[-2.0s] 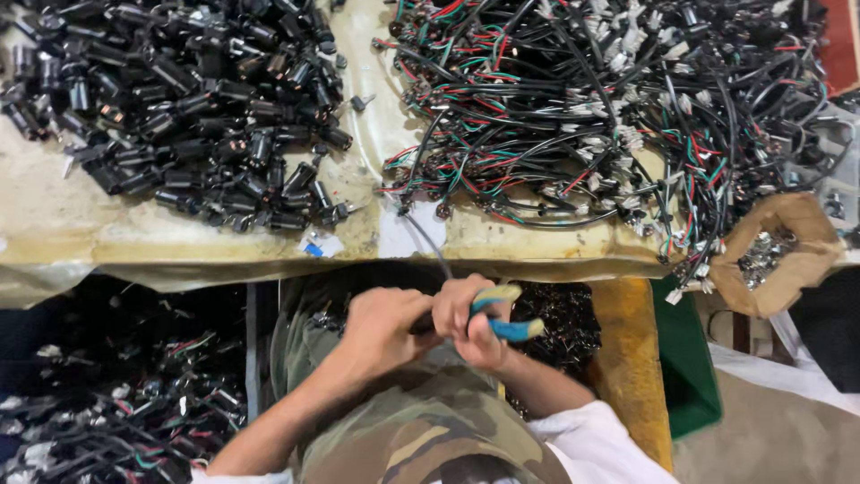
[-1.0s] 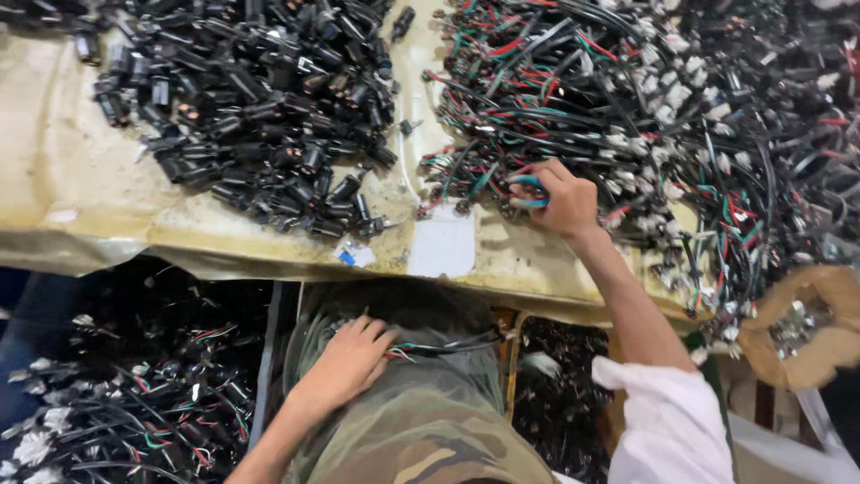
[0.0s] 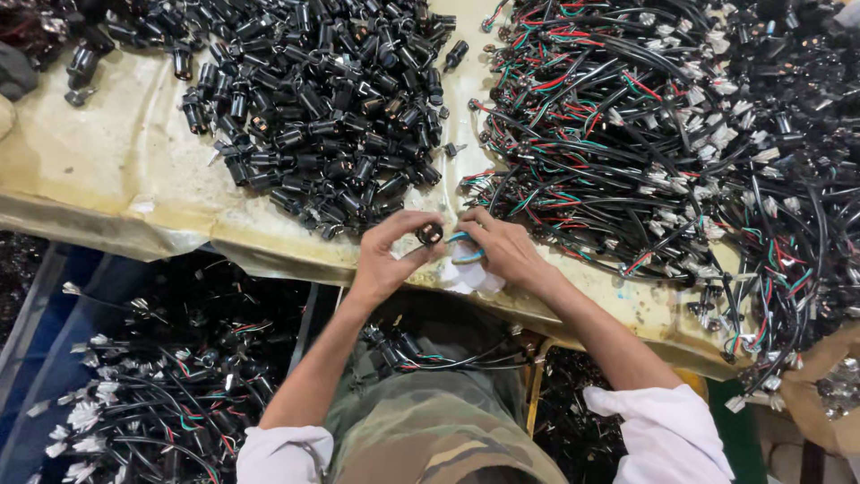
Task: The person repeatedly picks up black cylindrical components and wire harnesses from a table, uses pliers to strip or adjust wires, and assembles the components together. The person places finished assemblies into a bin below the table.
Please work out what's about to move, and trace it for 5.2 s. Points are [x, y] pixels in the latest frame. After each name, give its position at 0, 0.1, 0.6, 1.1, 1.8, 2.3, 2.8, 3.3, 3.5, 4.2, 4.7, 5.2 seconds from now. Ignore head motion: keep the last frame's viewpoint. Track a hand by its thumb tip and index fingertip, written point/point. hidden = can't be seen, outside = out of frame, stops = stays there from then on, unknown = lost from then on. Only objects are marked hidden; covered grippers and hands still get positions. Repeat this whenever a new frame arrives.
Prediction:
blue-handled pliers: [466, 247] [465, 248] [683, 256] [491, 320] [551, 176] [485, 163] [584, 115] [468, 274] [467, 277] [508, 322] [516, 330] [603, 358]
black cylindrical switch: [430, 234] [430, 249] [448, 286] [448, 331] [400, 378] hidden hidden hidden hidden hidden hidden hidden
black wire harness: hidden hidden [566, 195] [477, 265] [468, 413] hidden hidden hidden hidden hidden hidden hidden
black cylindrical switch: hidden hidden hidden hidden hidden hidden hidden [438, 160] [447, 175] [450, 272] [464, 329] [473, 372]
black wire harness: hidden hidden hidden hidden hidden hidden [538, 110] [506, 204] [506, 215] [511, 261] [505, 264] [503, 305]
left hand: [437, 254]/[433, 226] [442, 262]/[435, 235] [472, 304]/[470, 291] [468, 352]/[465, 331] [432, 401]/[448, 392] [412, 296]/[424, 281] [427, 177]/[444, 158] [440, 188]/[447, 173] [451, 186]/[445, 168] [451, 252]/[459, 268] [479, 352]/[481, 331] [487, 382]/[484, 365]
right hand: [480, 252]/[461, 229] [482, 256]/[468, 233] [595, 262]/[601, 262] [466, 327]/[481, 314] [521, 190]/[521, 204] [482, 169]/[490, 152] [543, 116]/[537, 120] [470, 277]/[472, 256] [472, 280]/[475, 262] [480, 314]/[490, 307] [496, 335]/[502, 317] [583, 365]/[552, 364]

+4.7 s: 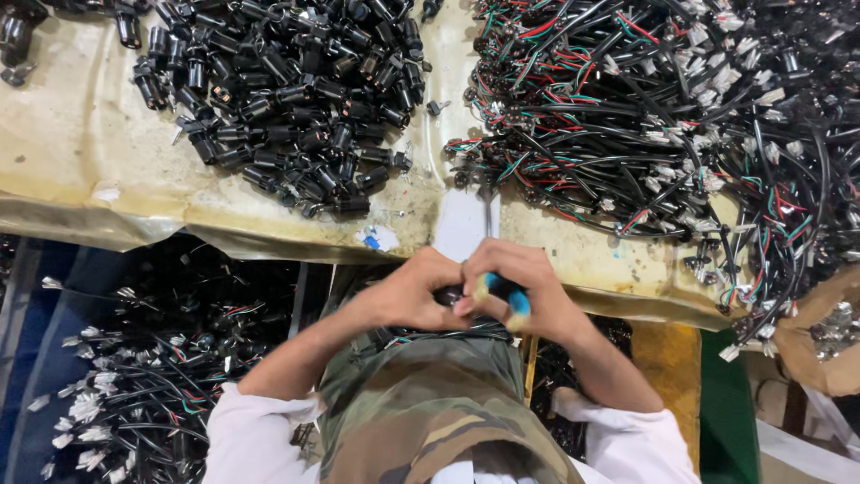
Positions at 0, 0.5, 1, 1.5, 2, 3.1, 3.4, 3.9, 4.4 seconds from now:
blue-handled pliers: [501, 294] [592, 317] [576, 279] [620, 84] [647, 90] [494, 242] [462, 226] [477, 219] [483, 243]
black cylindrical switch: [449, 296] [461, 339] [425, 366] [414, 323] hidden hidden hidden hidden hidden
black wire harness: [488, 226] [488, 268] [481, 309] [475, 329] hidden hidden hidden hidden hidden
black cylindrical switch: hidden hidden hidden [383, 158] [383, 158] [383, 158] [393, 164] [389, 190] [402, 217]
black wire harness: hidden hidden hidden hidden hidden [517, 161] [511, 180] [494, 187] [507, 211]
left hand: [466, 318]/[467, 296] [477, 347]/[472, 330] [438, 388]/[435, 374] [414, 353]/[426, 328] [394, 242]/[402, 215] [445, 205]/[451, 183] [408, 181]/[398, 157] [411, 200]/[395, 171] [428, 239]/[419, 208]
right hand: [481, 301]/[486, 282] [570, 327]/[539, 327] [553, 269]/[543, 271] [570, 86]/[594, 80] [578, 97]/[587, 97] [473, 218]/[482, 205] [477, 228]/[469, 206] [460, 229]/[465, 205] [464, 249]/[473, 228]

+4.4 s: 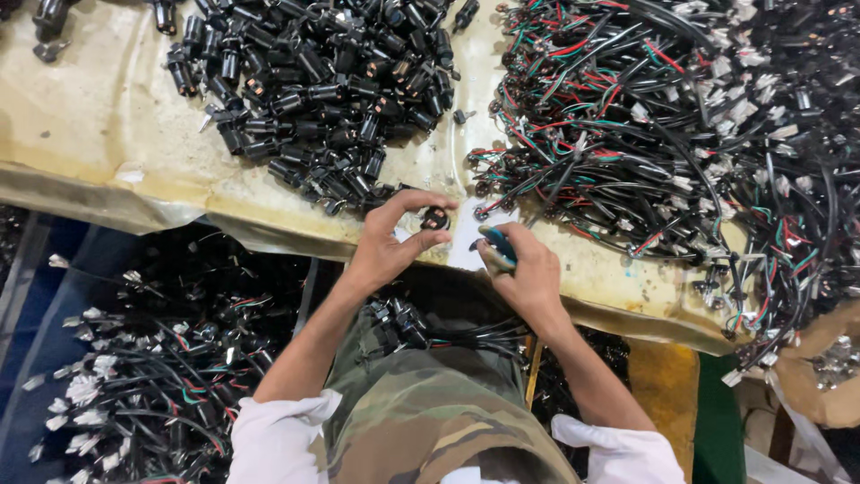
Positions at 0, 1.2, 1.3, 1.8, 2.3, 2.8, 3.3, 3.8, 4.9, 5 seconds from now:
blue-handled pliers: [497, 249] [509, 309] [496, 280] [512, 325] [595, 342] [555, 130] [795, 110] [468, 252] [600, 336] [575, 333]
black cylindrical switch: [434, 219] [463, 324] [452, 294] [472, 341] [489, 375] [393, 371] hidden hidden hidden hidden
black wire harness: [524, 218] [484, 243] [490, 228] [479, 252] [509, 297] [474, 434] hidden hidden hidden hidden
black cylindrical switch: hidden [411, 189] [411, 189] [411, 189] [411, 189] [411, 189] [434, 208] [457, 227] [478, 357] [479, 372]
black wire harness: hidden hidden hidden hidden hidden hidden [693, 90] [493, 173] [507, 274] [508, 280]
left hand: [448, 242]/[442, 209] [481, 338]/[486, 316] [475, 316]/[476, 291] [483, 353]/[477, 338] [497, 388]/[483, 373] [414, 388]/[423, 386] [420, 237]/[418, 198] [471, 249]/[464, 214] [484, 366]/[480, 349] [492, 383]/[481, 367]
right hand: [478, 253]/[489, 233] [475, 314]/[477, 304] [466, 292]/[476, 280] [482, 333]/[477, 316] [623, 377]/[560, 360] [525, 151]/[552, 153] [636, 113]/[638, 94] [469, 259]/[466, 241] [598, 348]/[552, 350] [600, 357]/[548, 362]

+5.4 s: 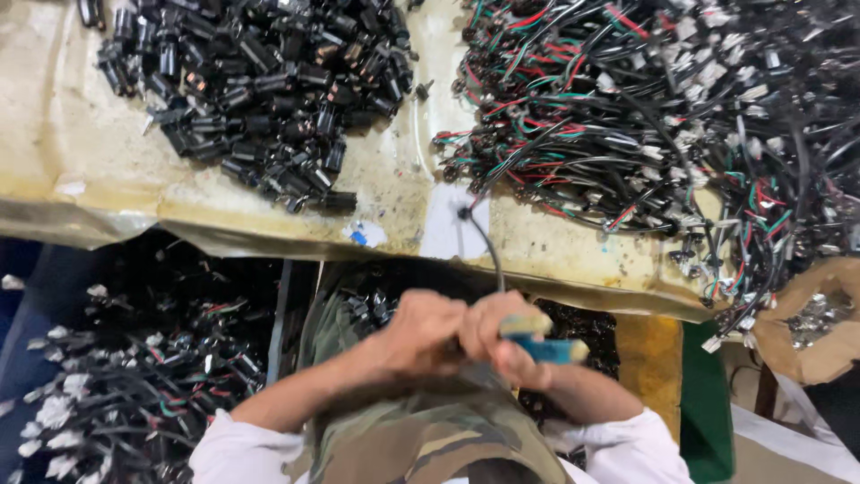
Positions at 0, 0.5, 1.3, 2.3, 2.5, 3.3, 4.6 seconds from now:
blue-handled pliers: [537, 340] [481, 207] [486, 202] [507, 250] [523, 310] [611, 336] [743, 120]
black cylindrical switch: [454, 344] [395, 325] hidden hidden hidden hidden hidden
black wire harness: [494, 261] [461, 326] hidden hidden hidden hidden hidden
black cylindrical switch: [340, 200] [340, 200] [432, 248] [470, 264] [472, 301] [501, 368] hidden
black wire harness: [517, 155] [543, 140] [537, 146] [560, 216] [574, 218] [608, 273] [486, 288]
left hand: [478, 352]/[472, 336] [407, 341]/[422, 305] [464, 261]/[438, 234] [481, 285]/[479, 267] [485, 325]/[480, 318] [503, 380]/[491, 366] [474, 292]/[488, 295]
right hand: [515, 352]/[503, 349] [498, 212]/[488, 189] [499, 210]/[492, 188] [474, 268]/[495, 254] [487, 314]/[500, 294] [634, 355]/[571, 351] [701, 106]/[700, 115]

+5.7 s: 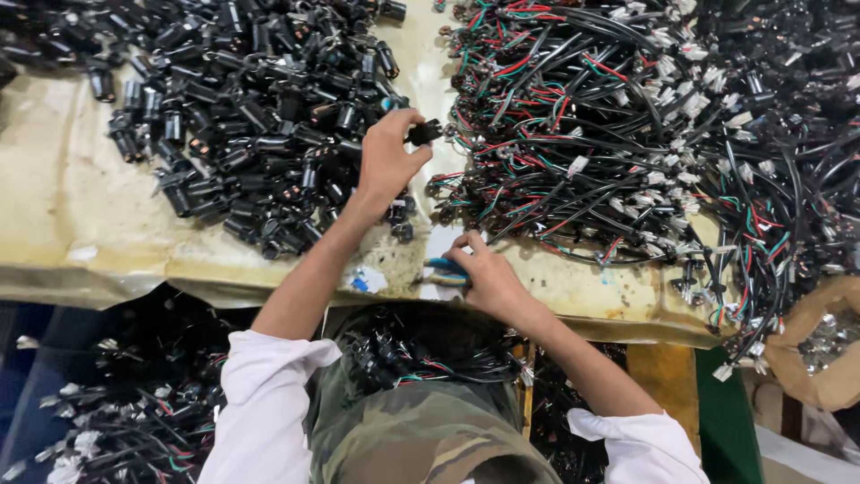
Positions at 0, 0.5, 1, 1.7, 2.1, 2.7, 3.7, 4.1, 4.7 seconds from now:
blue-handled pliers: [446, 270] [471, 279] [475, 359] [575, 330] [474, 141] [457, 277] [485, 364] [580, 392] [477, 188]
black cylindrical switch: [423, 133] [429, 273] [433, 369] [456, 402] [408, 359] hidden hidden hidden hidden
black wire harness: [490, 215] [487, 232] [463, 294] [499, 331] [485, 396] hidden hidden hidden hidden
black cylindrical switch: hidden hidden hidden hidden hidden [409, 172] [448, 376] [469, 409] [401, 395]
black wire harness: hidden hidden hidden hidden hidden [517, 214] [469, 283] [484, 321] [478, 412]
left hand: [430, 151]/[424, 125] [451, 294]/[437, 263] [449, 391]/[442, 372] [471, 428]/[470, 409] [405, 403]/[424, 368] [420, 182]/[401, 166] [461, 389]/[460, 371] [482, 411]/[474, 391] [417, 428]/[437, 405]
right hand: [456, 287]/[449, 259] [456, 282]/[456, 260] [442, 382]/[449, 362] [572, 345]/[544, 349] [504, 146]/[499, 130] [459, 298]/[462, 269] [462, 374]/[457, 355] [572, 418]/[540, 397] [460, 207]/[473, 186]

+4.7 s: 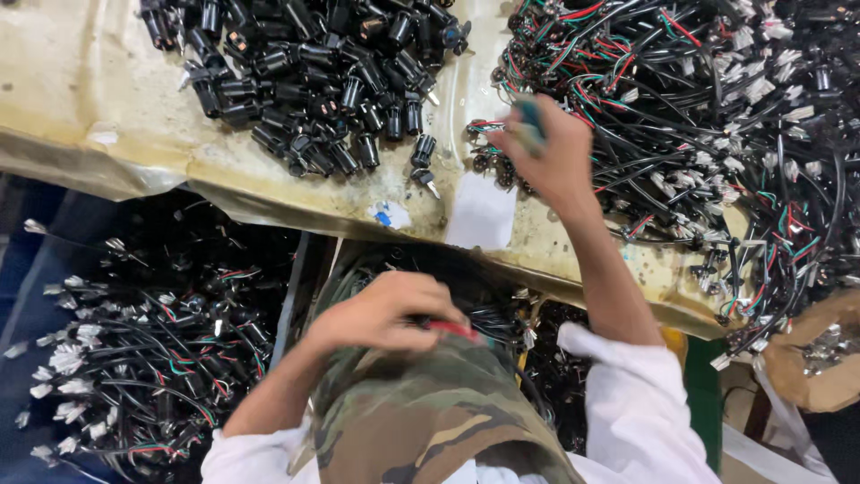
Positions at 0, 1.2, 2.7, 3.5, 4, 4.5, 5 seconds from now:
blue-handled pliers: [525, 126] [541, 235] [593, 112] [510, 209] [490, 232] [504, 235] [591, 292]
black cylindrical switch: hidden [452, 238] [420, 298] hidden hidden hidden hidden
black wire harness: hidden [493, 218] [475, 318] hidden hidden hidden hidden
black cylindrical switch: hidden hidden hidden hidden [428, 120] [468, 194] [477, 270]
black wire harness: hidden hidden hidden [542, 177] [543, 167] [559, 168] [546, 204]
left hand: [429, 352]/[450, 334] [463, 259]/[472, 236] [414, 317]/[434, 294] [421, 130]/[444, 112] [426, 134]/[426, 107] [473, 208]/[476, 177] [494, 290]/[504, 269]
right hand: [504, 144]/[521, 124] [490, 239]/[505, 226] [571, 122]/[601, 115] [509, 211]/[515, 197] [495, 246]/[501, 226] [493, 250]/[508, 234] [515, 281]/[537, 269]

